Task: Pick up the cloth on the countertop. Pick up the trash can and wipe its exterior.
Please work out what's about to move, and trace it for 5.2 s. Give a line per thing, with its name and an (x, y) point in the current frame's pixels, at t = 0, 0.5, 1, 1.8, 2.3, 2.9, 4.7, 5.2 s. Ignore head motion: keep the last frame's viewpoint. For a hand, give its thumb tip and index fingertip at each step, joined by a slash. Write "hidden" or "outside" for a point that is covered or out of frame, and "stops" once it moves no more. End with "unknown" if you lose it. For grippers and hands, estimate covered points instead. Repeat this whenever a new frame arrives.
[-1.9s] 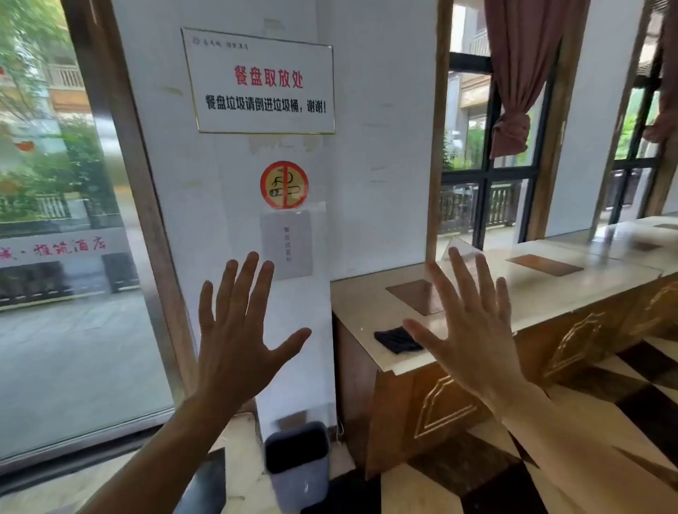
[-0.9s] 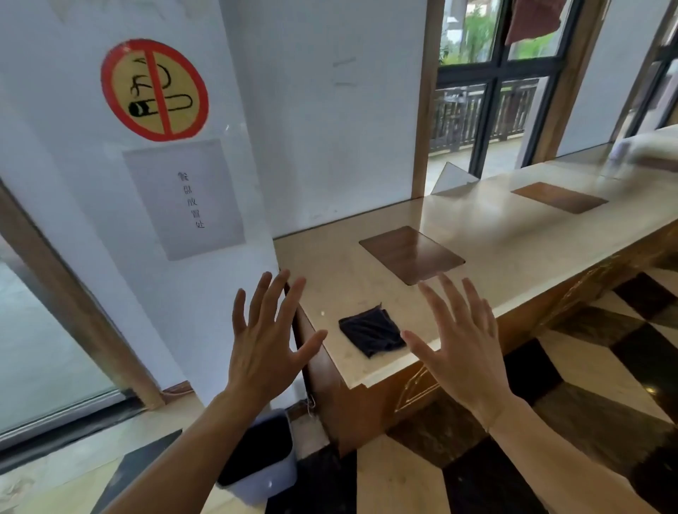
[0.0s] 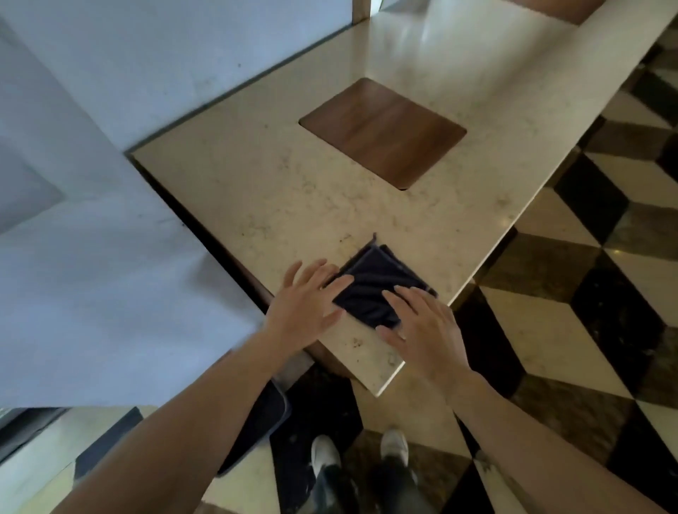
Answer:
dark navy cloth: (377, 284) (380, 283) (379, 279) (229, 445) outside (203, 487) (279, 463) (289, 452)
gray plastic trash can: (257, 424) (257, 424) (257, 424) (257, 424) (257, 424) (257, 424) (257, 424) (243, 422)
left hand: (341, 309)/(347, 277) (336, 301)/(348, 298) (348, 265)/(352, 265) (119, 433)/(155, 414) outside (163, 465)/(170, 466) (262, 451)/(266, 452) (249, 447)/(248, 434)
right hand: (382, 331)/(391, 297) (383, 327)/(385, 304) (396, 272)/(389, 275) (217, 459)/(225, 422) outside (202, 473)/(203, 448) (284, 453)/(279, 466) unknown

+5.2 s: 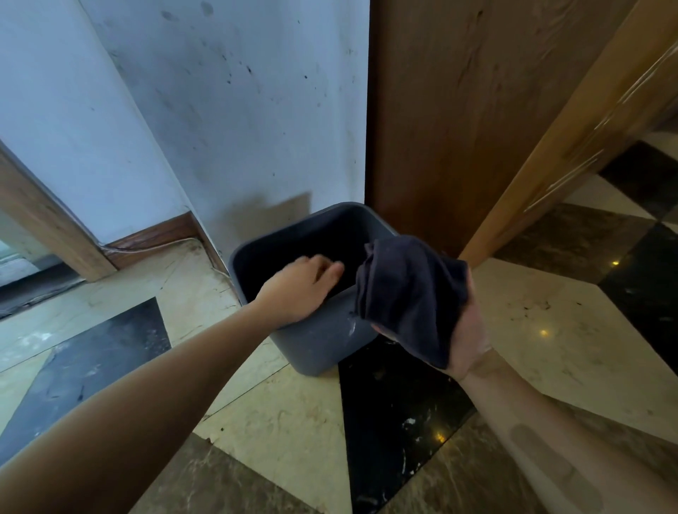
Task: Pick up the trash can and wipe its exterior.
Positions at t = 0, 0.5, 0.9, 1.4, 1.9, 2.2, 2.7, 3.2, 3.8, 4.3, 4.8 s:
dark navy cloth: (424, 289) (442, 280) (417, 296) (352, 297) (404, 381) (328, 341) (420, 364) (423, 375) (415, 369) (422, 334) (418, 299)
gray plastic trash can: (315, 291) (330, 315) (359, 374) (354, 371) (342, 353) (373, 351) (343, 334) (344, 327) (330, 368) (309, 354) (355, 342)
left hand: (342, 270)/(334, 272) (333, 265)/(314, 269) (339, 284)/(323, 292) (323, 269)/(322, 279) (328, 269)/(314, 283) (344, 271)/(330, 285) (322, 266)/(312, 284) (320, 276)/(310, 288) (310, 306)/(315, 293) (310, 265)/(294, 278) (312, 261)/(320, 260)

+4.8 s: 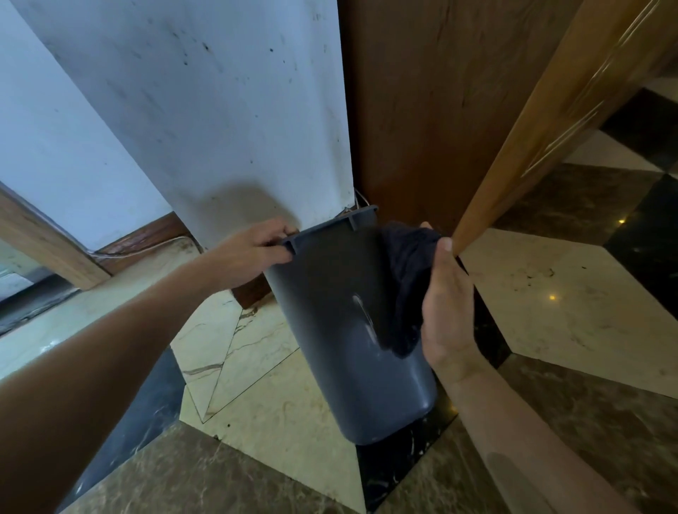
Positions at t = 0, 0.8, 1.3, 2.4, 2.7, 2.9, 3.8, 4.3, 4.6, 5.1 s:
dark navy cloth: (409, 281) (408, 302) (396, 316) (406, 371) (377, 410) (367, 417) (408, 350) (417, 333) (384, 272) (399, 286)
gray plastic trash can: (353, 329) (339, 304) (360, 308) (317, 324) (307, 339) (307, 345) (345, 322) (364, 327) (364, 335) (354, 313)
left hand: (293, 250)/(302, 249) (301, 234)/(306, 244) (326, 236)/(333, 244) (290, 234)/(283, 244) (314, 214)/(290, 244) (323, 218)/(299, 237) (328, 239)/(315, 250) (331, 241)/(323, 255) (337, 238)/(330, 249) (320, 236)/(301, 256)
right hand: (431, 238)/(408, 224) (394, 317)/(400, 282) (336, 318)/(339, 275) (418, 349)/(415, 338) (390, 366)/(386, 358) (383, 369)/(374, 364) (436, 312)/(414, 316) (442, 308)/(422, 306) (368, 284)/(365, 259) (377, 290)/(387, 260)

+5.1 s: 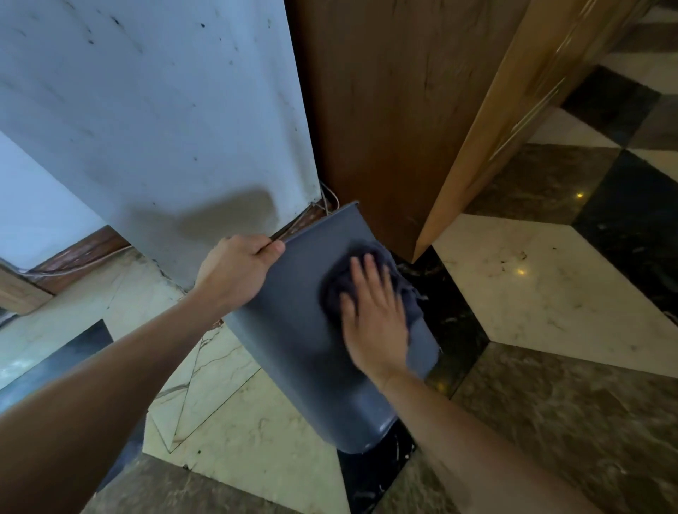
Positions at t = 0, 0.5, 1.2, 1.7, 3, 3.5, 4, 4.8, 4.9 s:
dark navy cloth: (371, 288) (374, 355) (403, 348) (372, 371) (432, 282) (402, 301) (420, 254) (344, 239) (343, 247)
gray plastic trash can: (323, 323) (328, 315) (304, 324) (309, 306) (291, 318) (282, 326) (356, 327) (365, 332) (356, 327)
left hand: (278, 241)/(258, 265) (288, 234)/(272, 261) (253, 233)/(241, 249) (265, 229)/(258, 248) (214, 255)/(247, 256) (371, 289)/(342, 300) (275, 243)/(277, 250) (300, 237)/(307, 245) (294, 233)/(292, 246)
right hand: (347, 295)/(357, 261) (324, 366)/(324, 324) (381, 357)/(380, 324) (319, 350)/(334, 310) (469, 249)/(450, 233) (432, 262)/(411, 245) (452, 224)/(427, 198) (324, 269)/(336, 215) (343, 281)/(351, 236)

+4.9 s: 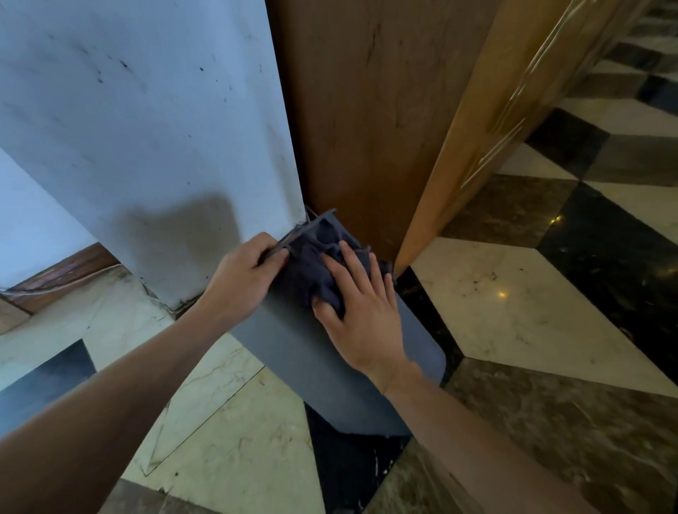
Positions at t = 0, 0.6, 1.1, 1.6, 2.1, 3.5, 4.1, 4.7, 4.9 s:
dark navy cloth: (323, 265) (392, 335) (347, 285) (381, 356) (354, 281) (382, 320) (401, 289) (397, 265) (381, 217)
gray plastic trash can: (334, 339) (320, 324) (311, 324) (312, 318) (318, 332) (284, 298) (304, 290) (305, 298) (305, 298)
left hand: (278, 252)/(276, 264) (294, 242)/(289, 253) (264, 249)/(261, 263) (281, 239)/(279, 251) (281, 253)/(278, 266) (336, 305)/(334, 297) (195, 285)/(194, 289) (226, 308)/(208, 277) (263, 275)/(236, 224)
right hand: (322, 296)/(330, 255) (366, 346)/(376, 304) (331, 298)/(333, 259) (353, 375)/(358, 327) (345, 289)/(352, 249) (337, 266)/(348, 270) (371, 246)/(380, 253) (374, 267)/(378, 247) (365, 213)/(372, 193)

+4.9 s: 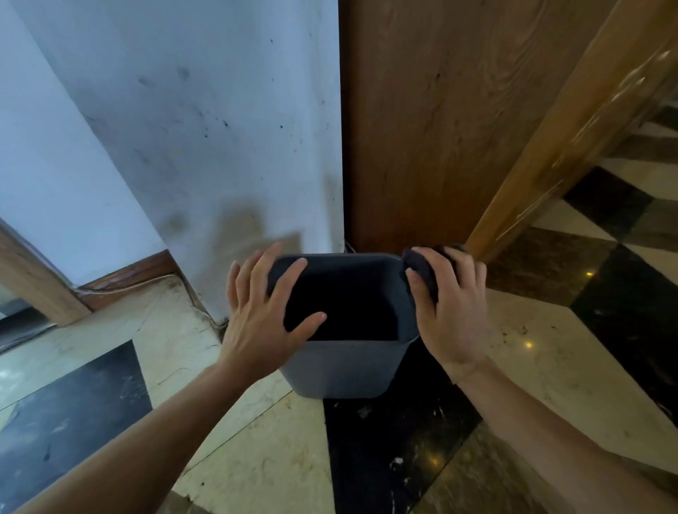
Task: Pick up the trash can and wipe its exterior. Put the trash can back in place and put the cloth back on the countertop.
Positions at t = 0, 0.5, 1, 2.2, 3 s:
dark navy cloth: (429, 273) outside hidden hidden outside
left hand: (319, 311)/(300, 264) outside unknown
right hand: (416, 270)/(422, 251) outside unknown

